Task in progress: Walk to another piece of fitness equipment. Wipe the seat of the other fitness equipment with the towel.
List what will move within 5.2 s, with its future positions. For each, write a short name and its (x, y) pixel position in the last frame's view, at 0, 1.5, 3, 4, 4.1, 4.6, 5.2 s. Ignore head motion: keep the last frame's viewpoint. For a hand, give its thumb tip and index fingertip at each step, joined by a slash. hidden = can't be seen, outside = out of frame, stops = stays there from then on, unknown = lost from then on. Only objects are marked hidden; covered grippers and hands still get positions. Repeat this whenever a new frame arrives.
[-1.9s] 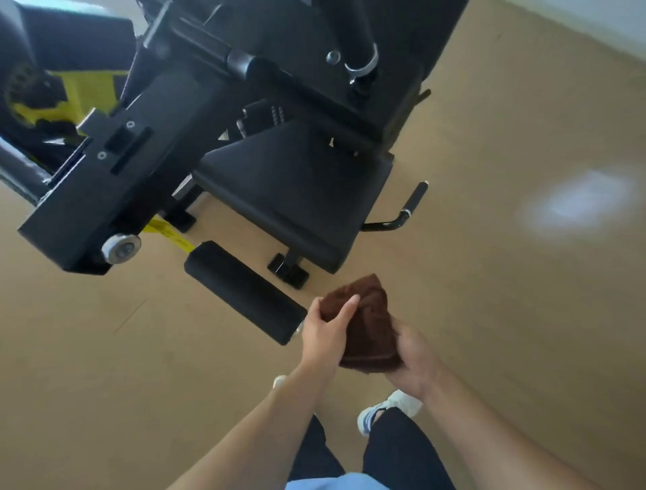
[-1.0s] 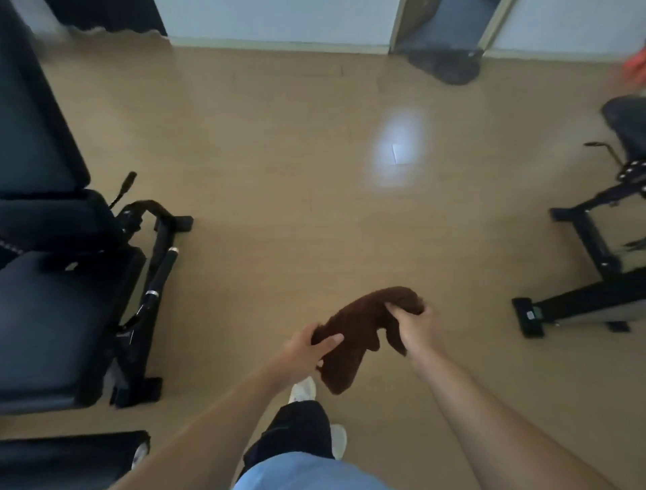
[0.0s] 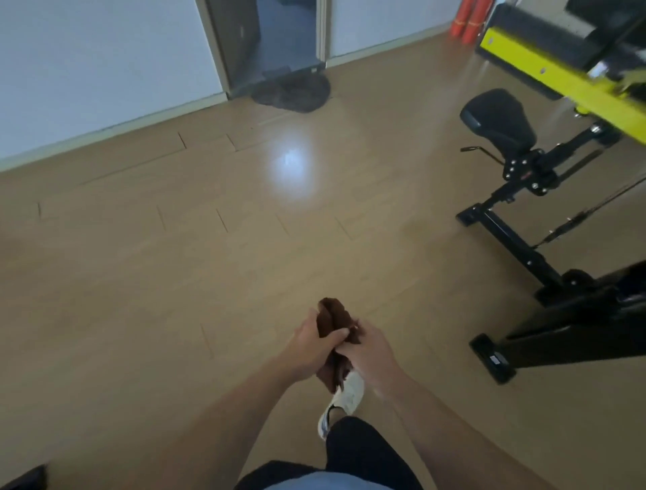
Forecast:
brown towel: (334, 328) (417, 38) (487, 107) (495, 103) (494, 101) (491, 94) (503, 79)
left hand: (346, 326)/(328, 329) (414, 26)/(410, 35) (478, 91)/(482, 103) (493, 94)/(499, 105) (491, 92)/(498, 104) (498, 95)/(503, 101) (518, 80)/(523, 77)
right hand: (333, 344)/(333, 331) (433, 31)/(430, 44) (483, 101)/(490, 109) (498, 99)/(507, 108) (492, 96)/(506, 104) (488, 97)/(499, 99) (499, 83)/(499, 84)

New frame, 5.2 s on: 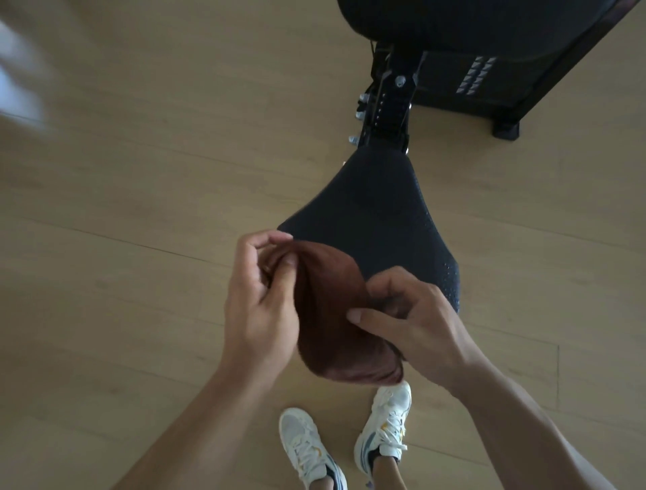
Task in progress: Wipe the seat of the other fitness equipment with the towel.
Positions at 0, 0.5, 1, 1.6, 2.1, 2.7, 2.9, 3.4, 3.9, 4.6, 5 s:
brown towel: (331, 311) (304, 278) (335, 239) (341, 181) (313, 245) (377, 279) (375, 237) (379, 162) (399, 158) (421, 212) (402, 283)
left hand: (291, 256)/(294, 240) (238, 237)/(237, 206) (298, 237)/(268, 210) (305, 187)/(309, 205) (281, 270)/(278, 234) (402, 317)/(405, 282) (408, 258)/(411, 221) (412, 186)/(422, 156) (414, 160)/(395, 127) (439, 243)/(433, 201) (401, 343)/(405, 293)
right hand: (348, 314)/(362, 308) (323, 292)/(340, 265) (311, 244)/(325, 212) (316, 191)/(319, 165) (294, 263)/(296, 218) (424, 321)/(437, 276) (428, 264)/(438, 225) (426, 189)/(424, 191) (424, 168)/(414, 176) (448, 254)/(444, 240) (408, 349)/(417, 309)

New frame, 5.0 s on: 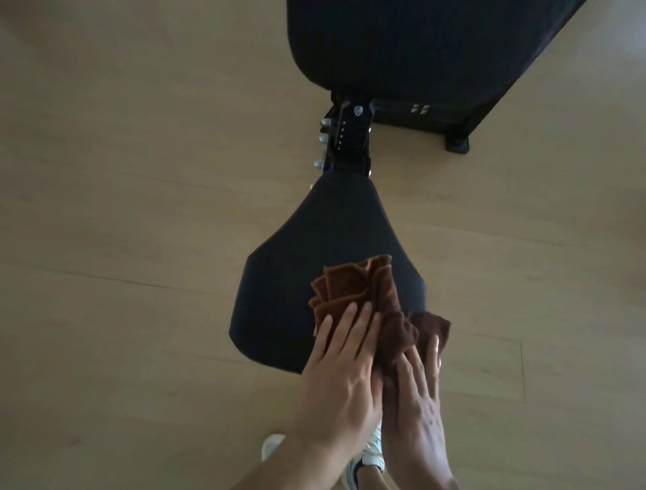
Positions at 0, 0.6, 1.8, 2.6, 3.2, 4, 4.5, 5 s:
brown towel: (376, 305) (283, 262) (417, 280) (292, 247) (329, 186) (334, 213) (283, 293) (343, 192)
left hand: (379, 366)/(379, 315) (250, 277)/(251, 262) (429, 314)/(435, 282) (289, 281)/(285, 243) (326, 222)/(316, 183) (321, 245)/(330, 225) (281, 336)/(287, 303) (360, 225)/(360, 195)
right hand: (386, 371)/(392, 330) (262, 278)/(249, 250) (441, 321)/(431, 308) (299, 272)/(290, 233) (336, 196)/(325, 169) (345, 237)/(346, 203) (300, 314)/(287, 280) (366, 213)/(362, 181)

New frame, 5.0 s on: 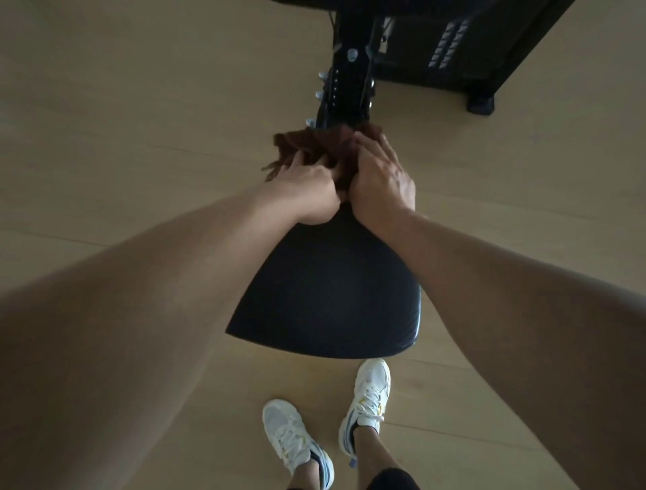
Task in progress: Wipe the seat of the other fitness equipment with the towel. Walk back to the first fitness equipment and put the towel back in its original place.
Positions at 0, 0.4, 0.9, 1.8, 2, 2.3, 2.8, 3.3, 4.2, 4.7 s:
brown towel: (328, 150) (363, 194) (268, 275) (285, 141) (285, 142) (308, 136) (362, 259) (165, 454) outside hidden
left hand: (345, 187)/(348, 153) (388, 244)/(399, 217) (267, 330)/(287, 302) (296, 173)/(295, 165) (293, 176)/(296, 162) (312, 178)/(323, 143) (369, 361)/(378, 309) (136, 451)/(169, 427) outside/(312, 394) outside
right hand: (355, 174)/(351, 137) (408, 246)/(401, 222) (295, 311)/(276, 269) (300, 154)/(291, 125) (304, 151)/(292, 124) (326, 156)/(320, 121) (392, 311)/(388, 266) (209, 478)/(165, 393) outside unknown

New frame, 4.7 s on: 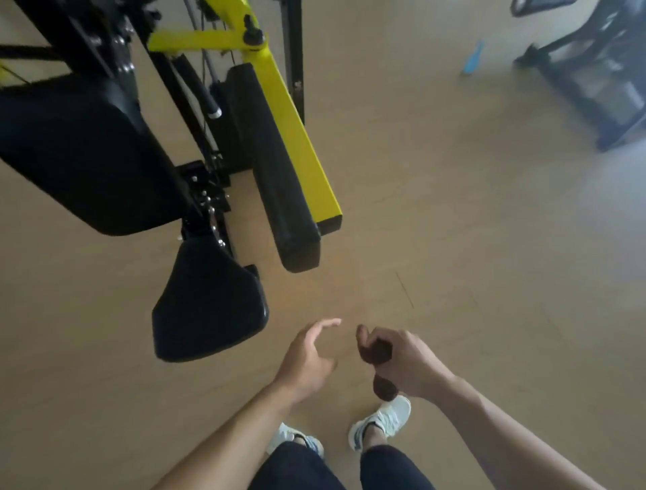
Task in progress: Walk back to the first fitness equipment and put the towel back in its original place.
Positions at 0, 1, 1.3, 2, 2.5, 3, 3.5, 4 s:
brown towel: (378, 362) (615, 198) outside outside outside outside outside outside
left hand: (332, 363)/(340, 321) (618, 167)/(608, 181) outside outside outside outside outside outside
right hand: (386, 370)/(369, 356) (622, 220)/outside outside outside outside outside outside outside

